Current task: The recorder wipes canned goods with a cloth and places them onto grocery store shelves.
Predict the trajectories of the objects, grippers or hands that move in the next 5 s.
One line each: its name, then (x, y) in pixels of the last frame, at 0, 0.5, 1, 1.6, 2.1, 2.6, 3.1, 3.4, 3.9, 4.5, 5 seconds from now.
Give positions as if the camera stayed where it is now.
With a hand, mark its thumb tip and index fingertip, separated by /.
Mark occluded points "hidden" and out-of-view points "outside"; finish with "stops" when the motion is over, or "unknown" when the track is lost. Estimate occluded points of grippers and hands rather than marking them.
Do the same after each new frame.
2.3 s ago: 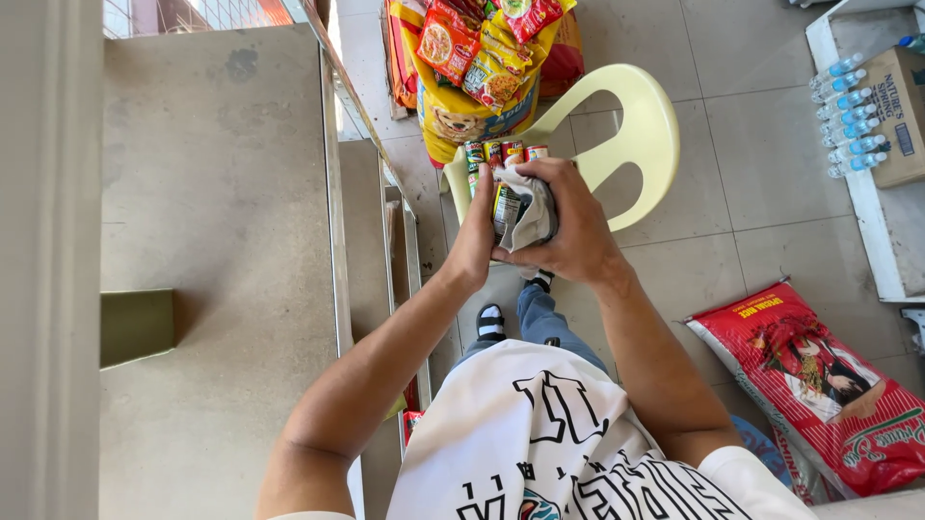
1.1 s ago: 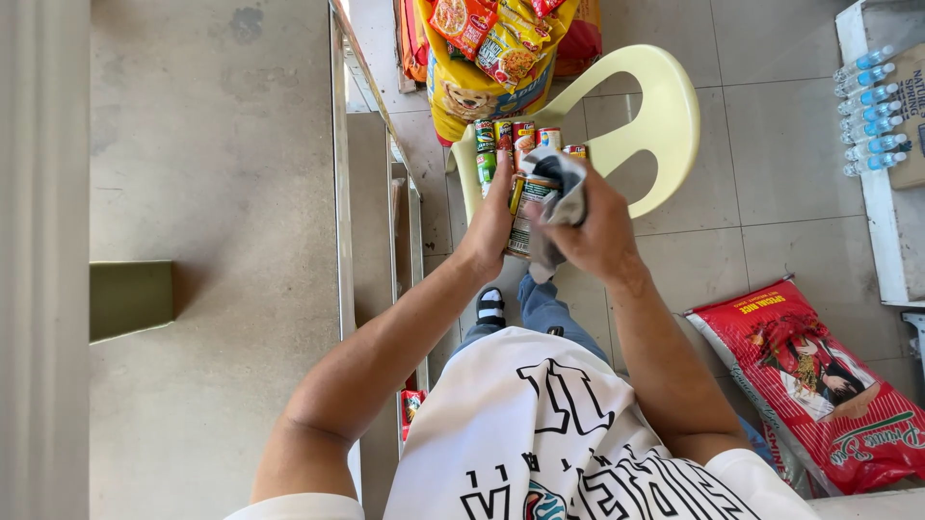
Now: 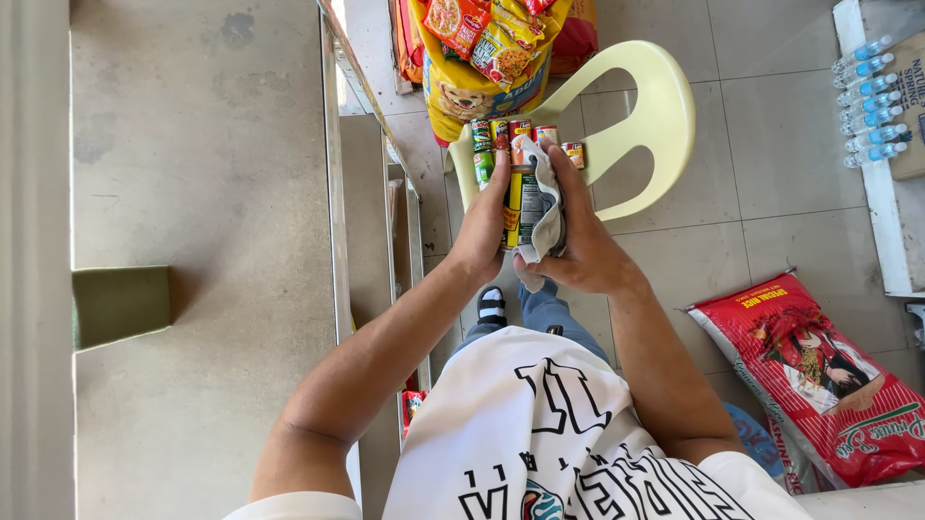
grey and white cloth: (542, 205) (547, 211) (587, 151) (543, 204) (546, 201) (587, 185) (540, 211) (547, 197) (545, 204) (613, 188) (551, 231)
Young's Town sardine can: (522, 209) (521, 210) (534, 224) (513, 216) (515, 224) (525, 219) (512, 205) (514, 224) (515, 239) (546, 213) (540, 210)
left hand: (496, 147)/(534, 169) (488, 145)/(538, 176) (499, 154)/(545, 187) (491, 157)/(518, 179) (498, 155)/(524, 179) (520, 167)/(538, 185) (483, 150)/(520, 176) (493, 153)/(526, 184) (512, 160)/(533, 182) (567, 225)/(549, 176) (550, 242)/(535, 172)
right hand: (512, 260)/(552, 147) (513, 254)/(538, 158) (573, 152)/(593, 134) (518, 250)/(541, 155) (515, 229)/(543, 159) (622, 147)/(606, 149) (505, 273)/(537, 153) (514, 216)/(544, 169) (510, 232)/(541, 169) (657, 164)/(639, 158) (552, 256)/(532, 215)

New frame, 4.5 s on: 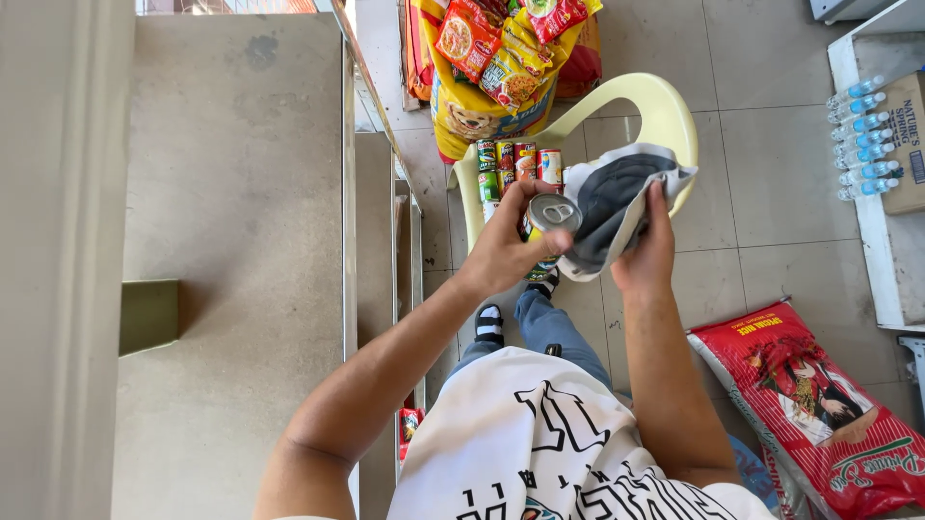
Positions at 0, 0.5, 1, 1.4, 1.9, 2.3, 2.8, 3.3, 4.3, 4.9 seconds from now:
grey and white cloth: (614, 205) (556, 245) (575, 230) (570, 236) (537, 257) (545, 256) (613, 233) (574, 251) (575, 264) (581, 275)
left hand: (571, 240)/(554, 192) (553, 256)/(540, 188) (556, 256)/(553, 185) (557, 254)/(557, 190) (551, 251)/(556, 204) (550, 257)/(559, 208) (572, 257)/(561, 197) (550, 259)/(563, 197) (559, 260)/(559, 201) (556, 264)/(567, 204)
right hand: (658, 184)/(641, 177) (556, 269)/(538, 230) (573, 262)/(558, 223) (581, 285)/(557, 224) (568, 312)/(538, 239) (548, 284)/(543, 232) (591, 258)/(625, 194) (567, 268)/(567, 226) (566, 280)/(562, 246) (575, 276)/(569, 254)

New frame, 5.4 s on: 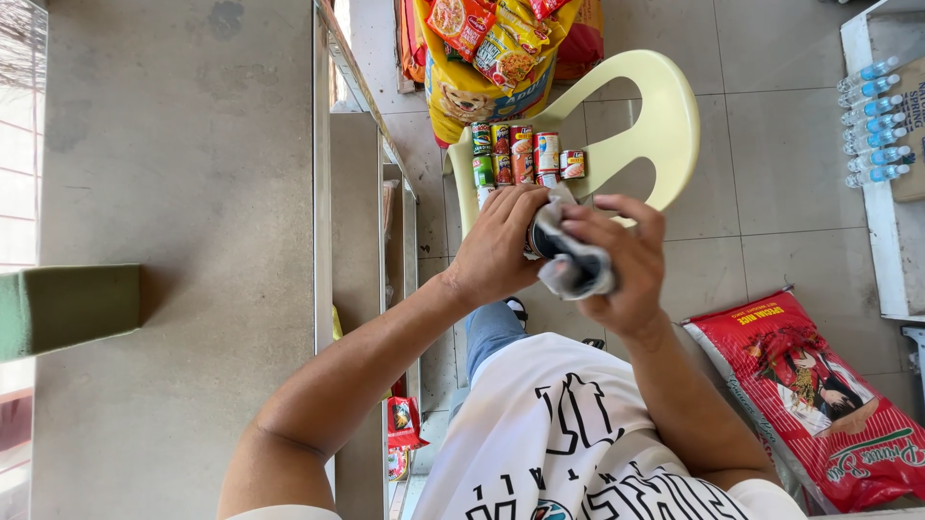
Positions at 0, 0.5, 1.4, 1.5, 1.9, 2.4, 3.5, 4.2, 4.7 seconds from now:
grey and white cloth: (571, 253) (557, 251) (557, 277) (553, 259) (564, 278) (572, 275) (532, 264) (628, 201) (558, 235)
Young's Town sardine can: (538, 235) (530, 220) (540, 226) (540, 226) (540, 226) (535, 225) (524, 209) (557, 199) (522, 216)
left hand: (552, 251)/(553, 194) (542, 246)/(551, 187) (536, 250)/(554, 194) (540, 252)/(554, 196) (539, 253)/(553, 196) (552, 248)/(545, 191) (534, 218)/(534, 180) (560, 238)/(538, 170) (541, 250)/(551, 192)
right hand: (563, 264)/(565, 227) (545, 272)/(544, 240) (538, 294)/(534, 257) (540, 279)/(539, 242) (544, 289)/(536, 264) (554, 276)/(547, 251) (528, 299)/(523, 242) (650, 209)/(622, 190) (540, 276)/(537, 228)

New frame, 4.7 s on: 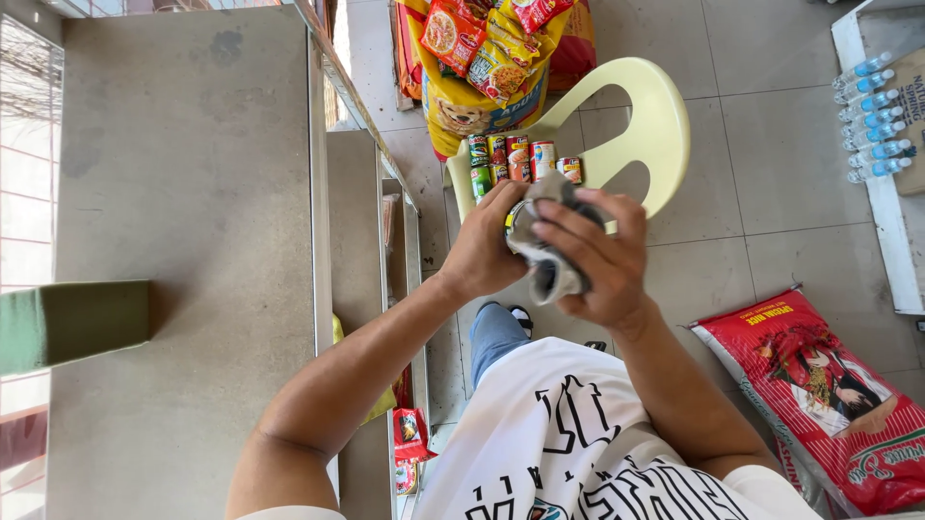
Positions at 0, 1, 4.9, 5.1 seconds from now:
grey and white cloth: (549, 235) (533, 249) hidden hidden
Young's Town sardine can: (516, 220) hidden outside outside
left hand: (537, 252)/(542, 195) (538, 268)/(549, 214) outside outside
right hand: (533, 276)/(529, 229) (544, 294)/(523, 236) unknown

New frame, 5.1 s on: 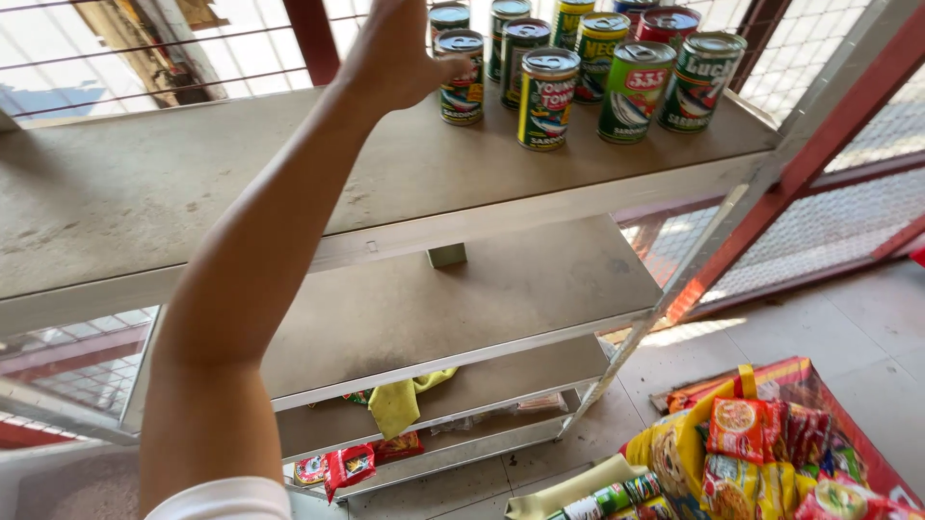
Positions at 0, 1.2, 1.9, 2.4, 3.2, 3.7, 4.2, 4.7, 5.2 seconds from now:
grey and white cloth: hidden (616, 442) (643, 465) (647, 452) (654, 446) (613, 458) (592, 397) (509, 466) (527, 465)
large green sardine can: hidden (423, 89) (434, 83) (443, 69) (595, 415) (569, 404) (544, 394) (525, 411) (505, 429)
left hand: (469, 70)/outside (431, 227)/(410, 221) (446, 113)/(407, 90) (451, 94)/(427, 84) outside/(615, 438) (586, 445)/(584, 404) (516, 428)/(543, 395) (481, 438)/(525, 383) (482, 464)/(535, 401)
right hand: (668, 479)/(662, 480) (620, 419)/(627, 442) (646, 445)/(647, 447) (644, 445)/(648, 450) (666, 422)/(671, 407) (587, 461)/(632, 402) (559, 412)/(592, 376) (495, 491)/(521, 431) (516, 467)/(528, 424)

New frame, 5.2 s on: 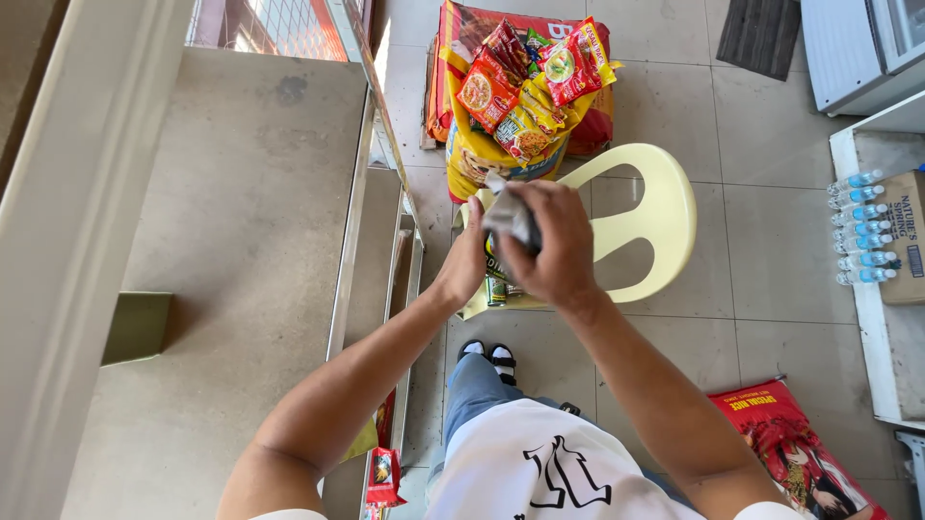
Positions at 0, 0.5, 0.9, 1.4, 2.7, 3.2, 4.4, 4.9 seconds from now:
grey and white cloth: (510, 220) (520, 174) (488, 190) (535, 227) (540, 258) (569, 235) (546, 263) (568, 245)
large green sardine can: (494, 256) (498, 240) (473, 249) (510, 277) (506, 272) (527, 265) (514, 274) (529, 267)
left hand: (481, 188)/(518, 206) (457, 192)/(486, 190) (428, 211)/(480, 214) (496, 222)/(518, 237) (525, 227)/(529, 224) (528, 237)/(539, 234) (538, 231)/(538, 229) (539, 231)/(542, 229)
right hand: (502, 225)/(512, 185) (505, 188)/(516, 157) (478, 205)/(482, 174) (505, 260)/(529, 201) (512, 279)/(548, 208) (538, 253)/(567, 211) (521, 281)/(553, 215) (529, 266)/(563, 207)

